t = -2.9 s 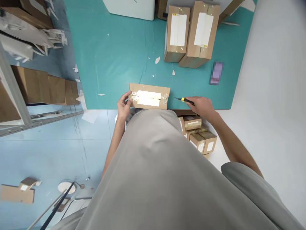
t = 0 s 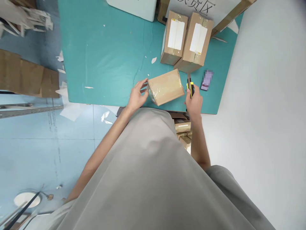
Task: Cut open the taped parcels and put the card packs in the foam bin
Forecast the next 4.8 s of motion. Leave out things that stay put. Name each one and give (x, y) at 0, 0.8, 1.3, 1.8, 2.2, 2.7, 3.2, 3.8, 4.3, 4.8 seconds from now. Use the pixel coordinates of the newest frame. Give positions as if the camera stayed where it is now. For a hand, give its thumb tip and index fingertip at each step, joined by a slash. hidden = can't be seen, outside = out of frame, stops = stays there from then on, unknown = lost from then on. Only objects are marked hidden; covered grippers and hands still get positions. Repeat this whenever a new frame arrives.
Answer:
small cardboard parcel with white labels: (165, 88) (164, 91) (155, 89) (155, 88) (156, 90) (155, 90) (155, 90) (156, 90) (162, 89) (163, 90)
yellow and black utility knife: (190, 89) (184, 93) (179, 95) (180, 95) (176, 105) (179, 96) (186, 105) (183, 91) (182, 92) (179, 94)
left hand: (152, 90)/(150, 79) (147, 92)/(151, 82) (167, 102)/(170, 90) (169, 100)/(171, 88) (168, 100)/(170, 90) (168, 100)/(169, 89) (167, 101)/(169, 89) (140, 105)/(139, 88) (137, 102)/(134, 94) unknown
right hand: (186, 90)/(189, 84) (181, 96)/(185, 91) (171, 100)/(176, 91) (173, 102)/(178, 89) (174, 111)/(176, 98) (174, 100)/(179, 85) (180, 110)/(185, 97) (178, 90)/(180, 87) (172, 89)/(178, 81) (184, 88)/(185, 83)

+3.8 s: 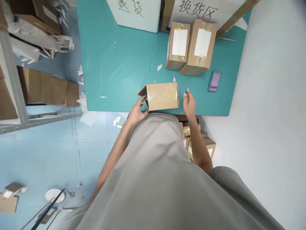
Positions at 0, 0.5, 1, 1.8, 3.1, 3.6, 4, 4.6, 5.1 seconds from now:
small cardboard parcel with white labels: (162, 96) (167, 95) (168, 95) (149, 95) (151, 93) (146, 95) stops
yellow and pink card pack: hidden hidden hidden (143, 94) (143, 94) (136, 95) (140, 96) (147, 98) (151, 96)
white foam wrapping sleeve: hidden hidden hidden (143, 95) (143, 95) (138, 95) (142, 96) (149, 98) (152, 98)
left hand: (147, 111)/(146, 96) (145, 108)/(142, 101) unknown
right hand: (184, 95)/(186, 91) (177, 95)/(183, 86) (190, 92)/(191, 87) (162, 86)/(163, 81) (164, 98)/(161, 92) (142, 101)/(142, 97) unknown

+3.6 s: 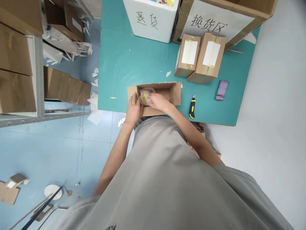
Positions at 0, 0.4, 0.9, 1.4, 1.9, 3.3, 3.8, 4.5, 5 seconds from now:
yellow and pink card pack: (147, 97) (151, 98) (156, 100) (160, 99) (160, 98) (149, 110) (148, 104) (153, 91) (159, 93)
white foam wrapping sleeve: (148, 97) (152, 99) (157, 101) (160, 101) (162, 100) hidden hidden (164, 95) (164, 95)
left hand: (142, 106)/(142, 96) (142, 105)/(142, 97) (145, 103)/(152, 99) (154, 100)/(157, 99) (155, 100)/(157, 100) (144, 107)/(141, 101) (134, 105)/(136, 94) (160, 109)/(157, 100) (147, 100)/(148, 99)

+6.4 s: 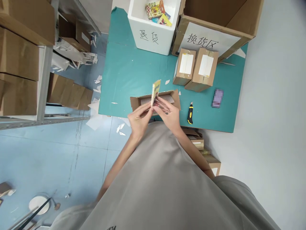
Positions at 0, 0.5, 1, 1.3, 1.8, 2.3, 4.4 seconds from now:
yellow and pink card pack: (155, 93) (158, 100) (154, 94) (156, 100) (159, 101) (163, 100) (160, 18)
left hand: (154, 108)/(153, 104) (147, 105)/(149, 103) (153, 109)/(153, 105) (150, 106)/(144, 97) (153, 109)/(152, 105) (159, 113)/(156, 103) outside
right hand: (155, 108)/(156, 96) (164, 104)/(160, 98) (154, 109)/(154, 99) (164, 102)/(160, 98) (164, 101)/(158, 100) (163, 103)/(159, 102) outside

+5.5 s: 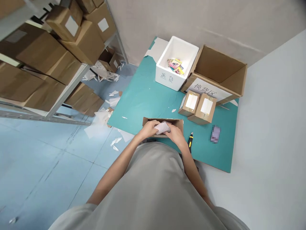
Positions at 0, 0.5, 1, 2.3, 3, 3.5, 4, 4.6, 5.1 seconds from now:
small cardboard parcel with white labels: (163, 127) (163, 127) (163, 127) (163, 126) (159, 115) (160, 117) (162, 113) stops
white foam wrapping sleeve: (162, 128) (132, 121) (80, 100) (104, 118) stops
left hand: (158, 129)/(163, 128) (132, 124)/(130, 121) (69, 105)/(66, 100) (150, 136)/(149, 132) (145, 120)/(144, 122) (144, 121)/(143, 121) (150, 121)/(149, 114) (153, 122)/(151, 115) unknown
right hand: (165, 133)/(164, 124) (131, 119)/(125, 114) (113, 105)/(118, 104) (173, 135)/(172, 135) (171, 128)/(169, 127) (169, 127)/(170, 129) (169, 126)/(168, 127) (174, 133)/(171, 133) (173, 134)/(170, 134)

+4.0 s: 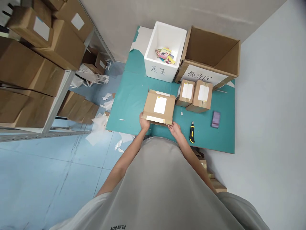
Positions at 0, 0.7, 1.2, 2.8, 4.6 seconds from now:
small cardboard parcel with white labels: (159, 108) (162, 107) (162, 108) (159, 124) outside
right hand: (168, 119)/(168, 121) (174, 125)/(171, 126) (174, 127)/(171, 127) (169, 147)/(168, 146) unknown

